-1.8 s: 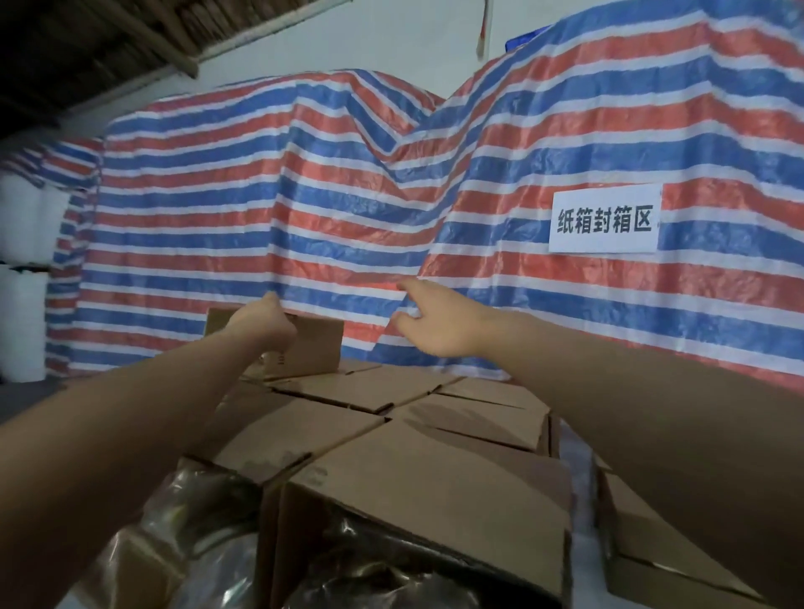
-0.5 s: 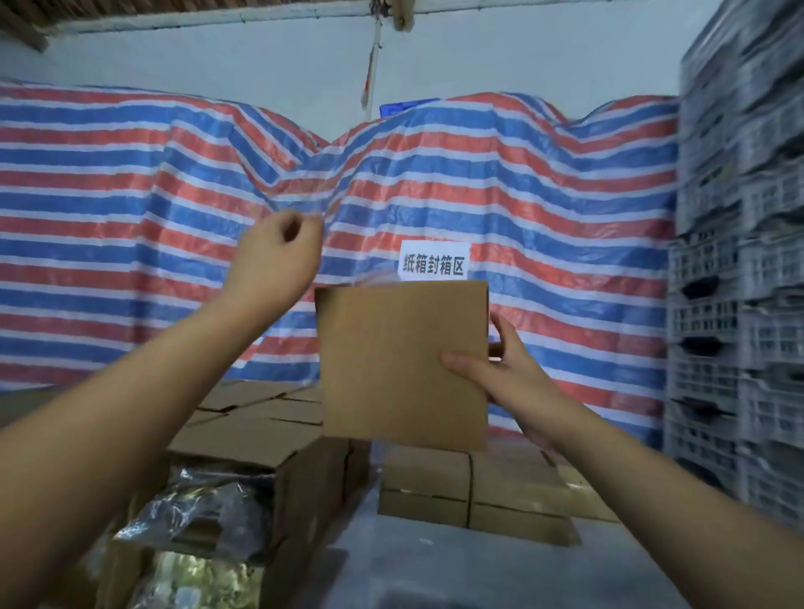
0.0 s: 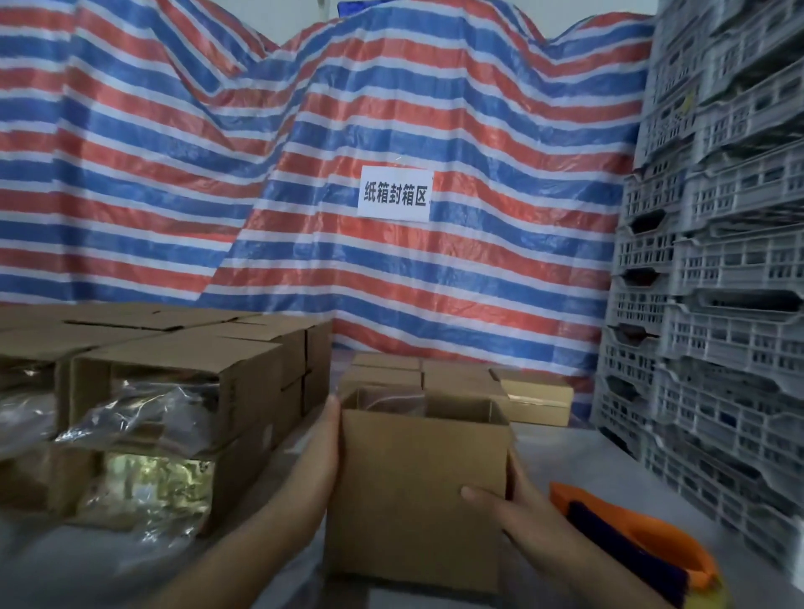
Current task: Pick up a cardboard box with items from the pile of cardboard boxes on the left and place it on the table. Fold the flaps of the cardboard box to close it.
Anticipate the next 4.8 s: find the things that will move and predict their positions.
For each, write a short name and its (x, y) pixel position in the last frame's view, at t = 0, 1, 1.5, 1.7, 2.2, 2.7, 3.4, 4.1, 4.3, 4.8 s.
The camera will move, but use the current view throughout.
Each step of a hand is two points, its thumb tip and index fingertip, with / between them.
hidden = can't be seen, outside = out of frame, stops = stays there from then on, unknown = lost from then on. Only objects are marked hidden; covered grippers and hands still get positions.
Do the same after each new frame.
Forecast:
small brown cardboard box: (418, 492) (422, 498) (419, 503) (418, 504) (416, 500) (420, 511) stops
orange and blue tape gun: (638, 549) (638, 549) (638, 549) (638, 549) (638, 549) (638, 549) (638, 549) (638, 549) (614, 554) (566, 464)
left hand: (333, 387)/(371, 413) (376, 431)/(386, 416) (359, 453)/(371, 454) (346, 403)/(376, 428) (352, 406)/(376, 421) (364, 435)/(356, 415) (369, 432)/(374, 434) (459, 486)/(455, 428) (460, 487)/(458, 429) (450, 458)/(455, 432)
right hand: (451, 499)/(471, 424) (488, 428)/(479, 405) (471, 443)/(462, 430) (474, 457)/(464, 451) (502, 424)/(467, 436) (471, 454)/(488, 411) (473, 451)/(471, 442) (488, 428)/(481, 440) (546, 477)/(583, 500) (551, 447)/(573, 477)

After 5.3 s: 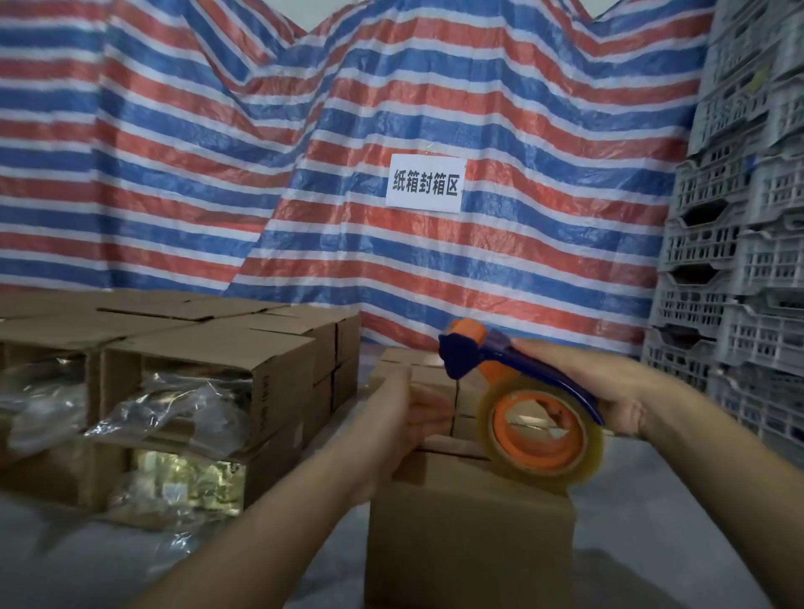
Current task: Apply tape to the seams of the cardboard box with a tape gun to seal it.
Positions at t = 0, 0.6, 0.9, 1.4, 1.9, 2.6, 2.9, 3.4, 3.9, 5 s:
orange and blue tape gun: (525, 402) (516, 406) (557, 418) (520, 424) (507, 423) (507, 425) (509, 424) (611, 453) (629, 452) (688, 518)
left hand: (411, 363)/(455, 399) (432, 387)/(440, 381) (399, 401)/(410, 403) (364, 426)/(369, 440) (375, 448)/(376, 472) (395, 422)/(398, 449) (400, 424)/(391, 461) (399, 424)/(400, 458) (505, 505)/(486, 433) (581, 528)/(573, 450)
right hand: (508, 349)/(498, 377) (498, 350)/(489, 377) (518, 367)/(517, 394) (460, 387)/(484, 403) (445, 389)/(469, 401) (445, 393)/(465, 401) (447, 390)/(470, 401) (553, 417)/(579, 442) (571, 414)/(599, 440) (618, 498)/(660, 496)

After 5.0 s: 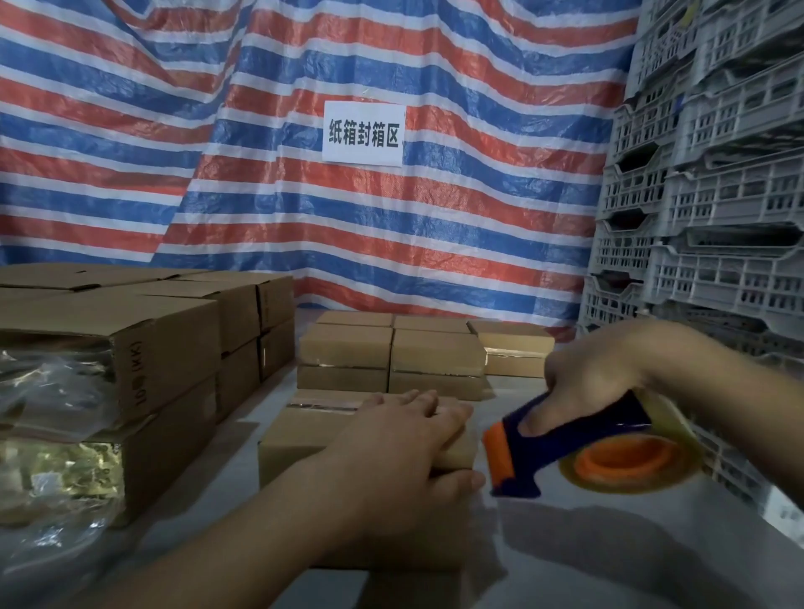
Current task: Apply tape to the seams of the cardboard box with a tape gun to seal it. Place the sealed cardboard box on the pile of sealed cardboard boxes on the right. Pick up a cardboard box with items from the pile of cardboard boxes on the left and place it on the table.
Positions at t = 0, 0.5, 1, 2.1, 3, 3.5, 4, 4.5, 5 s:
small brown cardboard box: (368, 480) (365, 480) (362, 481) (545, 315) (530, 369) stops
small brown cardboard box: (88, 368) (88, 368) (88, 368) (88, 368) (88, 368) (88, 368) (88, 368) (88, 368) (123, 364)
orange and blue tape gun: (593, 446) (614, 503) (601, 539) stops
left hand: (480, 468)/(480, 392) (490, 475)/(481, 412) (464, 477)/(460, 373) (502, 279)/(477, 293) (522, 355)/(519, 347) (516, 349)/(505, 341) (303, 342)/(289, 383) (47, 212)/(70, 217) (48, 272)/(67, 300)
right hand: (522, 435)/(566, 428) (561, 488)/(619, 509) unknown

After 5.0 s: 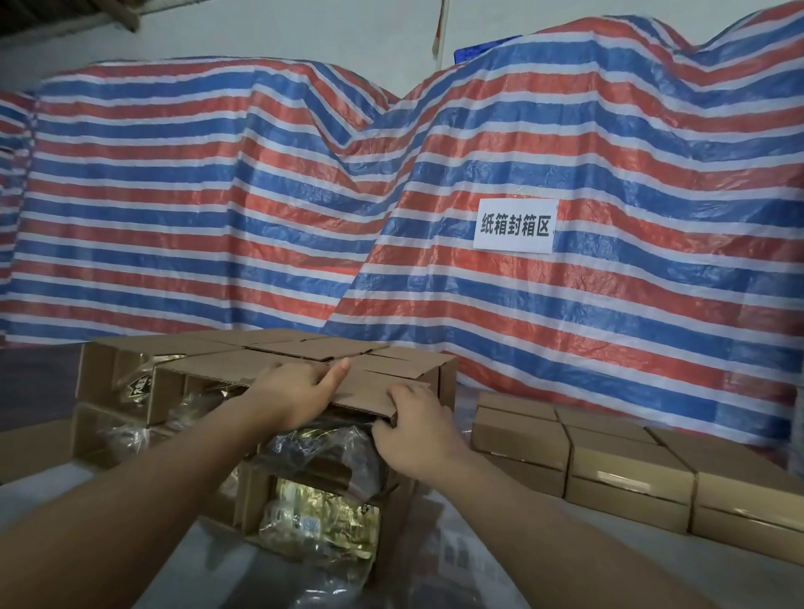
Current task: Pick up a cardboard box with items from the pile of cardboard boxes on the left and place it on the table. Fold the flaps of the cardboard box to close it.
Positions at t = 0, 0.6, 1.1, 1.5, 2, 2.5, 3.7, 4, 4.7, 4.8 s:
small brown cardboard box: (337, 424) (411, 387) (588, 530) (605, 597) (614, 603) (612, 599) (623, 608) (619, 605) outside outside
left hand: (349, 358)/(335, 374) (346, 305)/(378, 327) (540, 400)/(582, 434) (581, 476)/(595, 490) (630, 453)/(608, 515) (595, 494)/(595, 468) (597, 495)/(608, 503) (596, 492)/(590, 465) (598, 519)/(566, 428) (595, 516)/(578, 436)
right hand: (376, 416)/(381, 403) (467, 329)/(462, 344) (674, 463)/(672, 469) (707, 475)/(692, 505) (752, 468)/(744, 548) (743, 501)/(716, 546) (802, 555)/(722, 556) (769, 529)/(731, 518) (727, 566)/(739, 470) (729, 565)/(732, 475)

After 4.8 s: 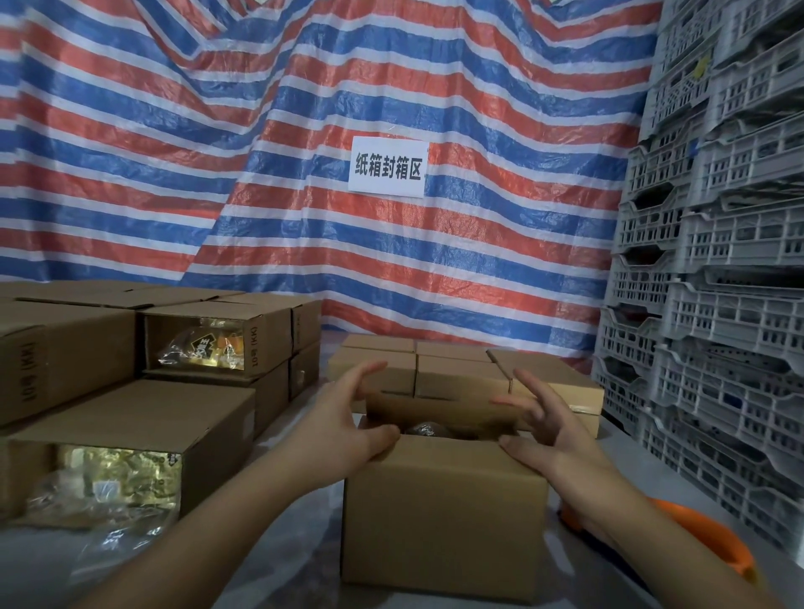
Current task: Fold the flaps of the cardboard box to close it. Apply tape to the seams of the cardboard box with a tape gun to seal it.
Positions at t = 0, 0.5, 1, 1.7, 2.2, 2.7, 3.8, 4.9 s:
orange and blue tape gun: (668, 545) (668, 545) (672, 561) (553, 346) (477, 376) (480, 386) (466, 405) (467, 410)
left hand: (397, 424)/(389, 355) (478, 449)/(469, 408) (494, 467)/(490, 424) (424, 359)/(454, 403) (392, 337)/(421, 381) (389, 385)/(397, 374) (327, 434)/(334, 444) (378, 411)/(369, 446)
right hand: (498, 443)/(509, 372) (499, 438)/(489, 425) (587, 480)/(634, 504) (532, 291)/(531, 329) (469, 326)/(466, 354) (454, 337)/(463, 363) (419, 368)/(441, 382) (414, 374)/(435, 385)

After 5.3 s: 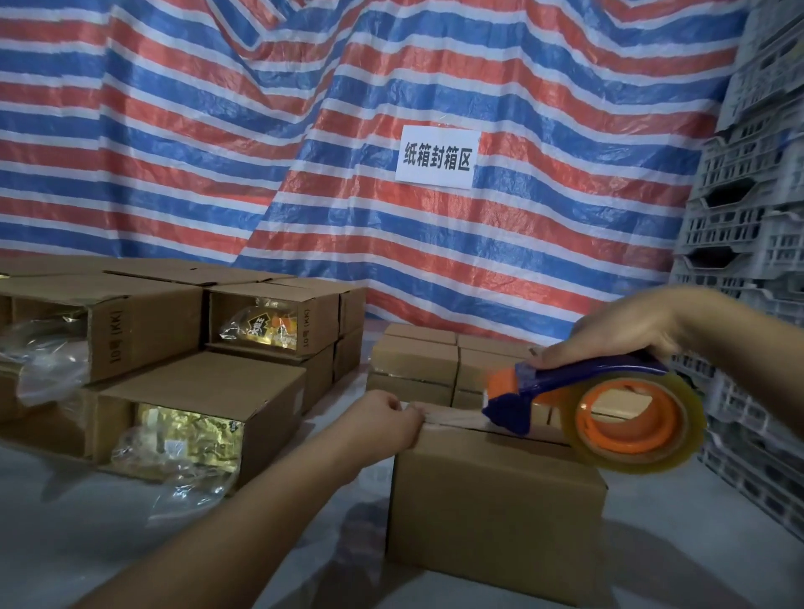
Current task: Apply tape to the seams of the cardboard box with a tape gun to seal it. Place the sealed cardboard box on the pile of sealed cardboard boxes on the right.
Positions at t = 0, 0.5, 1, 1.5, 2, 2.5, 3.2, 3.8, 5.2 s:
small brown cardboard box: (498, 509) (499, 504) (500, 500) (488, 494) (491, 496) (488, 498) (495, 502) (497, 502) (404, 400)
orange and blue tape gun: (601, 412) (633, 443) (695, 466) (673, 473) (701, 491) (685, 497) (690, 533) stops
left hand: (423, 399)/(414, 426) (503, 408)/(489, 388) (548, 494)/(511, 418) (628, 506)/(585, 418) (627, 506)/(604, 436) (627, 508)/(598, 451) (574, 429)/(568, 391) (433, 430)/(408, 390) (364, 359)/(359, 369)
right hand: (530, 367)/(575, 394) (583, 394)/(611, 425) (651, 414)/(677, 444) (664, 418)/(678, 455) (676, 448)/(710, 478) (664, 477)/(728, 489) (572, 419)/(554, 391) (559, 453)/(576, 428) (433, 371)/(445, 385)

